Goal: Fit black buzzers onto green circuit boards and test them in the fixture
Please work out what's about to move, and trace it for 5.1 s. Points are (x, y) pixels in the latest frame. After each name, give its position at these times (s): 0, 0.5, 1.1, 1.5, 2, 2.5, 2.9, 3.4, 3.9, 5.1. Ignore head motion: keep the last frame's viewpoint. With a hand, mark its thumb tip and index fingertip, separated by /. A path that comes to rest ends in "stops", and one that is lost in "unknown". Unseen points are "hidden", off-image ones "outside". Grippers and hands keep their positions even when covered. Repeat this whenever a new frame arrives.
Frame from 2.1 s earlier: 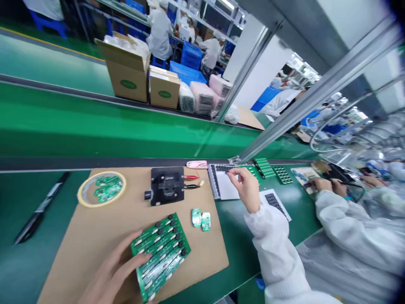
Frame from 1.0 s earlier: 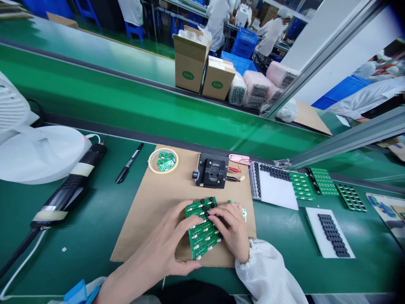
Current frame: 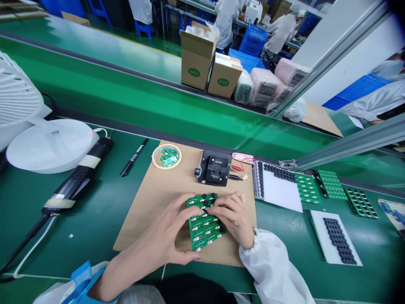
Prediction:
round black buzzer: hidden hidden (276, 172) (243, 208) (213, 219) (211, 222) (210, 223) (213, 221) (212, 220) (210, 219)
round black buzzer: hidden hidden hidden hidden hidden hidden hidden hidden (280, 173) (214, 225)
left hand: (192, 252)/(201, 213) (193, 250)/(191, 206) (193, 218)/(186, 227) (195, 224)/(188, 233) (200, 225)/(193, 234) (200, 231)/(193, 239) (200, 234)/(194, 243) (201, 232)/(194, 241) (202, 231)/(192, 238) (196, 232)/(190, 243)
right hand: (214, 209)/(204, 210) (245, 204)/(236, 193) (277, 171)/(275, 173) (246, 208)/(243, 208) (215, 222)/(212, 221) (214, 223)/(211, 223) (214, 224)/(213, 226) (238, 217)/(228, 211) (280, 174)/(278, 175) (217, 225)/(214, 228)

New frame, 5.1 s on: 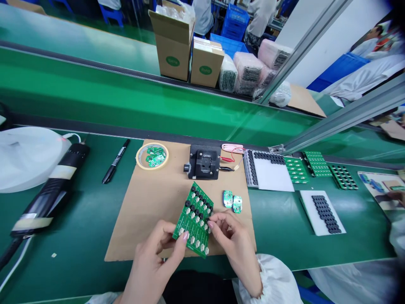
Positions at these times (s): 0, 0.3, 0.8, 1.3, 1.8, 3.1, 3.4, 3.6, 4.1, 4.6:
round black buzzer: (208, 220) (205, 217) (205, 217) (205, 216) (205, 218) hidden (202, 213) stops
round black buzzer: hidden hidden hidden hidden hidden (272, 158) (254, 186) (208, 217) stops
left hand: (188, 232)/(183, 244) (187, 238)/(186, 243) stops
right hand: (211, 220)/(209, 224) (207, 216)/(206, 221) (207, 215)/(207, 221) (207, 214)/(207, 219) (208, 217)/(205, 220) (274, 160)/(271, 160) (257, 185)/(252, 186) (210, 220)/(208, 224) (208, 219)/(207, 223) (209, 216)/(208, 220)

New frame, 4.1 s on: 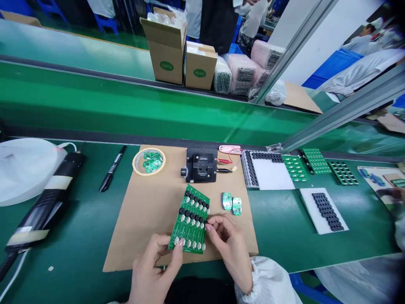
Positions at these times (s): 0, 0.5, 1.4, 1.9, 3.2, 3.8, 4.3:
right hand: (207, 223)/(206, 227) (208, 220)/(208, 225) (211, 222)/(207, 225) (219, 229)/(206, 219) (183, 228)/(181, 228) (182, 234)/(182, 238) (187, 255)/(174, 234)

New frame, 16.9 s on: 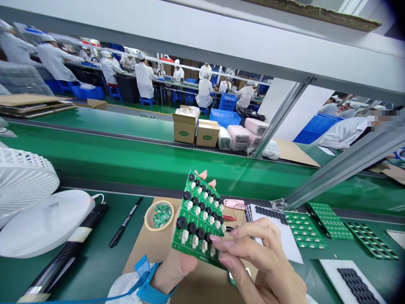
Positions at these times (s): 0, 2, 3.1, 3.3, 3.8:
green circuit board panel: (200, 219) (199, 222) (207, 226) (212, 229) (213, 223)
round black buzzer: (182, 223) (176, 212) (187, 205) (194, 197) (195, 194)
round black buzzer: (201, 233) (196, 231) (202, 227) (205, 220) (205, 215)
round black buzzer: (209, 238) (205, 239) (210, 237) (212, 232) (211, 227)
round black buzzer: hidden (254, 230) (218, 245) (219, 246) (217, 240)
left hand: (192, 195)/(204, 173) (176, 224)/(203, 173) (179, 226)/(214, 185) (181, 214)/(229, 196) (182, 206)/(227, 192)
right hand: (228, 248)/(221, 248) (260, 230)/(255, 230) (222, 247)/(219, 242) (224, 246)/(220, 245) (240, 244)/(216, 241)

